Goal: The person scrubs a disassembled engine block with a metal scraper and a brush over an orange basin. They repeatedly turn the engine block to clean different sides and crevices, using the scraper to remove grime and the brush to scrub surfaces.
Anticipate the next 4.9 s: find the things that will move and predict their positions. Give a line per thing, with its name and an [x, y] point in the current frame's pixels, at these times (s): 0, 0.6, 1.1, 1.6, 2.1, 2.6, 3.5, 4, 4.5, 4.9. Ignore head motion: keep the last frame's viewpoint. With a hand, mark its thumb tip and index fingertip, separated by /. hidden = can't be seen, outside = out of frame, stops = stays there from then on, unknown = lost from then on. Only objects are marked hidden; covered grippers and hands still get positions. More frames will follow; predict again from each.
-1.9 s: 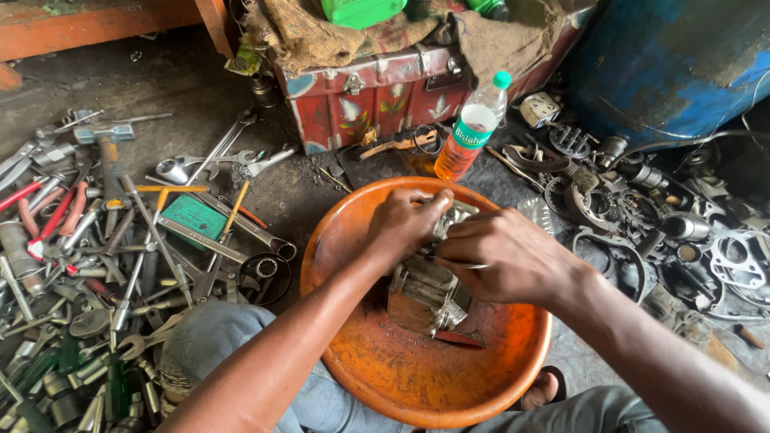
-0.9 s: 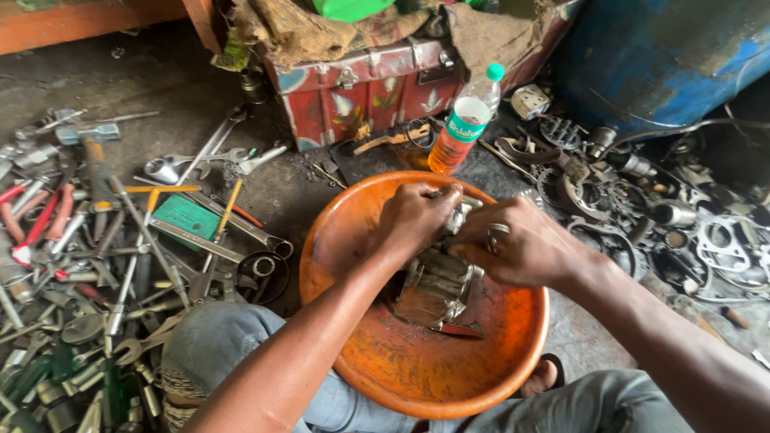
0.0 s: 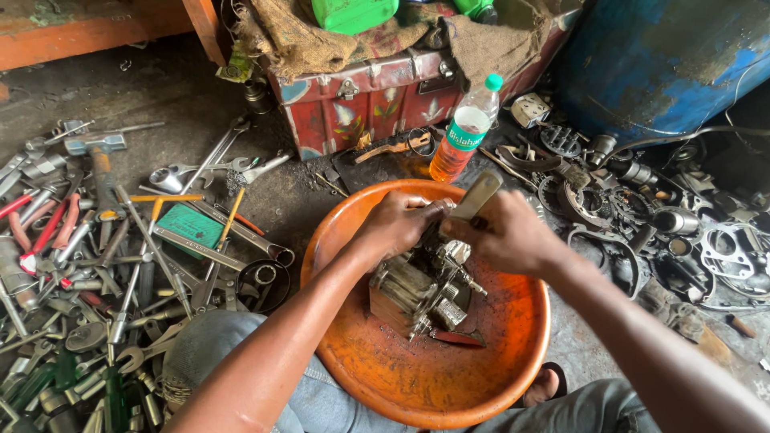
metal engine block: [421, 277] [426, 275] [428, 276] [421, 273] [416, 269] [417, 266] [416, 265] [399, 262] [395, 265] [396, 268]
flat metal scraper: [470, 202] [455, 208] [458, 205] [479, 202] [456, 189] [453, 178] [469, 194] [452, 198] [454, 213] [462, 213]
left hand: [445, 207]/[437, 228] [448, 195]/[436, 210] [447, 196]/[432, 203] [439, 193]/[429, 218] [429, 193]/[414, 224] [415, 201]/[424, 210] [427, 192]/[415, 221] [418, 189]/[417, 196] [409, 199]/[404, 210] [406, 200]/[403, 212]
right hand: [451, 226]/[451, 220] [438, 238]/[428, 233] [443, 229]/[437, 229] [451, 220]/[447, 220] [444, 207]/[433, 206] [438, 200]/[434, 194] [450, 206]/[451, 211] [425, 220]/[424, 222] [432, 227]/[431, 229] [433, 230]/[432, 233]

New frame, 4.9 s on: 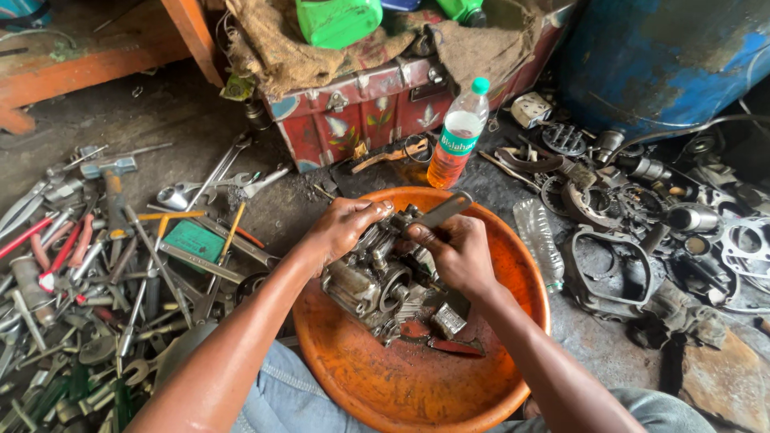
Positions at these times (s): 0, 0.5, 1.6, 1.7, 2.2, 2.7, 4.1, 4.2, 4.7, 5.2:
metal engine block: [380, 274] [386, 272] [396, 280] [395, 280] [399, 270] [400, 272] [395, 266] [394, 266] [376, 257] [381, 259]
flat metal scraper: [436, 218] [427, 224] [446, 248] [443, 246] [446, 243] [441, 236] [428, 251] [443, 234] [401, 252] [482, 246]
left hand: [385, 207]/[388, 218] [393, 214]/[393, 223] [406, 226]/[407, 234] [407, 224]/[410, 231] [399, 212]/[383, 220] [401, 205]/[390, 235] [392, 195]/[386, 223] [386, 198]/[379, 221] [362, 187]/[343, 221] [360, 182]/[345, 205]
right hand: [406, 236]/[408, 239] [412, 249]/[421, 259] [425, 264]/[427, 280] [422, 260]/[425, 277] [425, 257]/[434, 273] [424, 256]/[430, 269] [417, 268]/[414, 265] [418, 258]/[415, 257] [395, 266]/[393, 255] [475, 272]/[479, 268]

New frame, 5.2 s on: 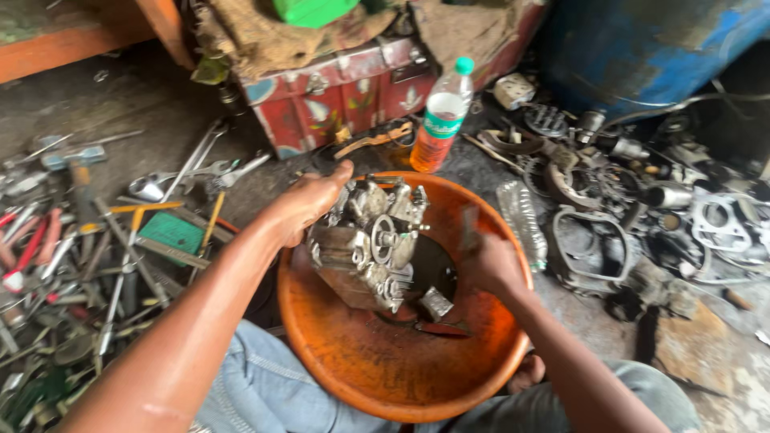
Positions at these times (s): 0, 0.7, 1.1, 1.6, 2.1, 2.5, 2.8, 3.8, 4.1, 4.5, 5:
metal engine block: [368, 244] [381, 246] [390, 247] [391, 252] [377, 262] [385, 259] [377, 261] [375, 252] [373, 248] [376, 257] [377, 271]
short brush with metal ferrule: [436, 303] [426, 299] [434, 269] [439, 275] [380, 233] [392, 210] [386, 210] [403, 230] [402, 229] [407, 192] [398, 215]
left hand: [345, 165]/[329, 190] [370, 169]/[353, 209] [386, 182]/[367, 215] [388, 182]/[388, 203] [403, 184]/[409, 192] [406, 189]/[407, 197] [402, 184]/[406, 189] [379, 182]/[378, 197] [373, 182]/[353, 214] [381, 190]/[362, 222] [382, 211]/[378, 227]
right hand: [463, 255]/[467, 251] [414, 315]/[434, 290] [443, 271]/[435, 278] [445, 292]/[434, 288] [398, 230]/[385, 218] [426, 222]/[405, 201] [429, 220]/[397, 201] [422, 232]/[409, 211] [423, 242]/[410, 224] [423, 209]/[419, 195] [414, 229]/[415, 203]

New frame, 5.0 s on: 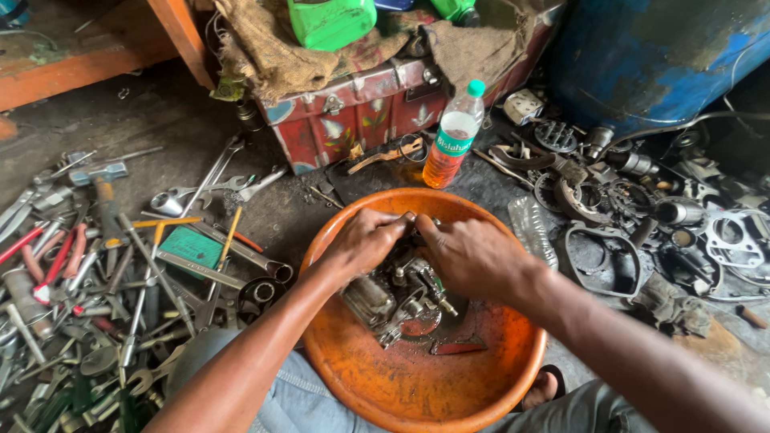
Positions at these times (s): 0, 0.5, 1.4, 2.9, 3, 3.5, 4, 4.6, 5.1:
metal engine block: [395, 286] [387, 283] [392, 275] [397, 291] [397, 293] [400, 296] [402, 292] [432, 288] [429, 288]
short brush with metal ferrule: [421, 235] [414, 234] [427, 218] [433, 250] [439, 255] [449, 260] [438, 249] [479, 256] [448, 275]
left hand: [399, 228]/[395, 244] [397, 219]/[380, 250] [399, 228]/[406, 229] [427, 283]/[423, 253] [424, 283]/[416, 244] [431, 287]/[418, 240] [426, 280]/[423, 244] [429, 278]/[431, 246] [438, 252]/[446, 234]
right hand: [432, 247]/[432, 221] [420, 248]/[429, 223] [442, 227]/[431, 211] [431, 266]/[443, 244] [442, 267]/[450, 252] [444, 261]/[451, 250] [438, 260]/[450, 249] [480, 270]/[476, 261] [451, 284]/[456, 267]

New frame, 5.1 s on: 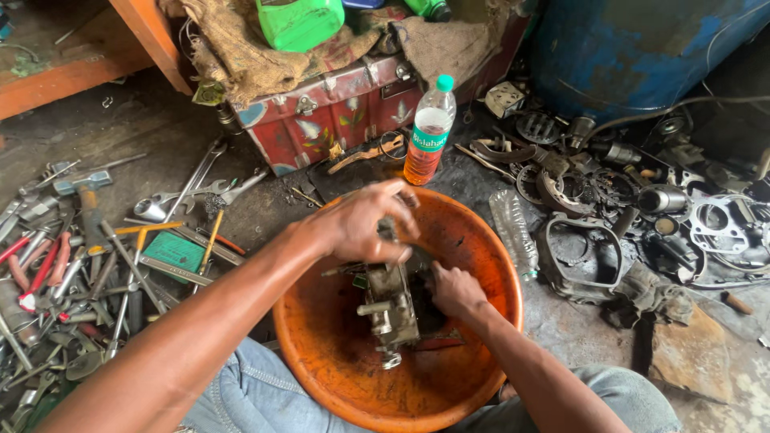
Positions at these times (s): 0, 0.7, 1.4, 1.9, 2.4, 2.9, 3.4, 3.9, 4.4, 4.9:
metal engine block: [387, 295] [381, 277] [375, 287] [374, 289] [374, 295] [362, 293] [361, 284] [365, 290] [363, 288] [359, 292]
short brush with metal ferrule: [427, 277] [415, 242] [410, 235] [419, 229] [419, 227] [414, 229] [387, 251] [388, 238] stops
left hand: [396, 258]/[406, 238] [400, 198]/[409, 180] [387, 179]/[420, 194] [397, 186]/[422, 203] [399, 189]/[422, 204] [370, 195]/[405, 205] [368, 188]/[397, 203] [372, 179]/[405, 199] [369, 175]/[405, 202] [377, 186]/[409, 199]
right hand: [430, 286]/[435, 268] [401, 253]/[427, 229] [397, 245]/[417, 209] [403, 235]/[425, 217] [404, 232]/[426, 221] [412, 246]/[423, 213] [373, 267]/[391, 238] [378, 254]/[374, 219] [409, 249]/[416, 225] [395, 259]/[402, 230]

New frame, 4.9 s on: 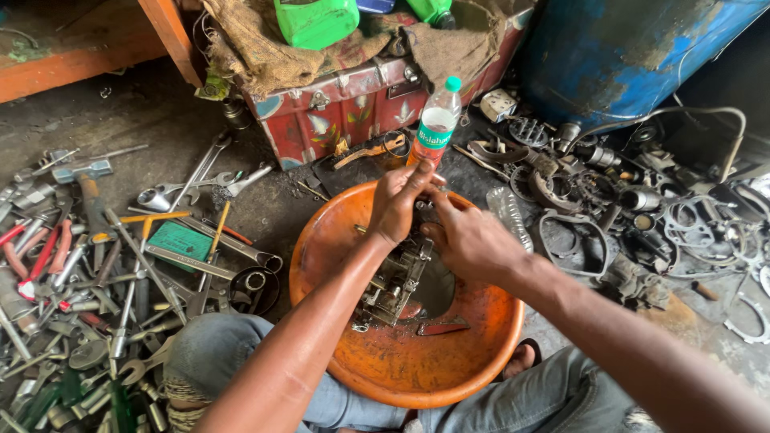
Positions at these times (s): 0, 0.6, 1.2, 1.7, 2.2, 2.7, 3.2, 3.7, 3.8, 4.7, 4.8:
metal engine block: [397, 265] [401, 263] [394, 257] [403, 254] [410, 256] [433, 244] [432, 243] [418, 244] [417, 247] [427, 244] [427, 244]
short brush with metal ferrule: [427, 214] [440, 217] [470, 242] [439, 283] [445, 284] [448, 272] [477, 249] [447, 202] [458, 193] [473, 213] [490, 207]
left hand: [423, 166]/[440, 183] [441, 169]/[453, 186] [421, 191]/[432, 182] [408, 223]/[423, 191] [417, 224]/[439, 206] [436, 222]/[470, 209] [440, 214]/[474, 190] [442, 222]/[457, 183] [438, 223]/[454, 181] [448, 215]/[471, 192] [438, 214]/[466, 190]
right hand: [431, 235]/[437, 210] [451, 242]/[444, 208] [461, 247]/[462, 233] [447, 288]/[451, 272] [450, 285]/[455, 270] [452, 279]/[457, 270] [482, 258]/[488, 246] [448, 217]/[460, 201] [456, 206]/[468, 192] [465, 229]/[481, 213] [487, 219]/[491, 205]

